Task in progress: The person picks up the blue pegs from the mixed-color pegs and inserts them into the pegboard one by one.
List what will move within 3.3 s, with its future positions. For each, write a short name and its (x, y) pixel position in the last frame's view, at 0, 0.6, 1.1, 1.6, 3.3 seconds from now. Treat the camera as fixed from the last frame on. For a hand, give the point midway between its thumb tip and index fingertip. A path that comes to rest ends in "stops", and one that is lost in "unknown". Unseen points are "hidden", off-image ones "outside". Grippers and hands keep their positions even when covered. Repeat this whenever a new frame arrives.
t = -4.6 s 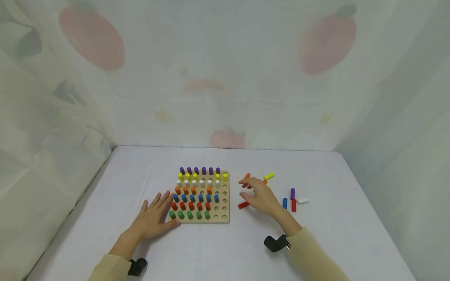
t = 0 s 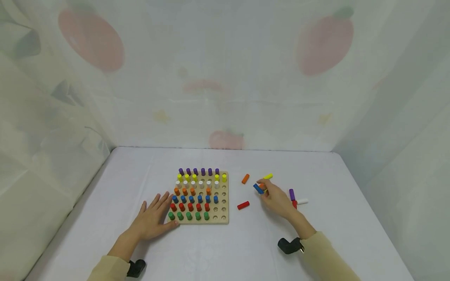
blue peg: (258, 189) (247, 190) (237, 190) (229, 194) (224, 199)
right hand: (255, 190) (244, 191) (233, 189) (225, 191) (218, 199)

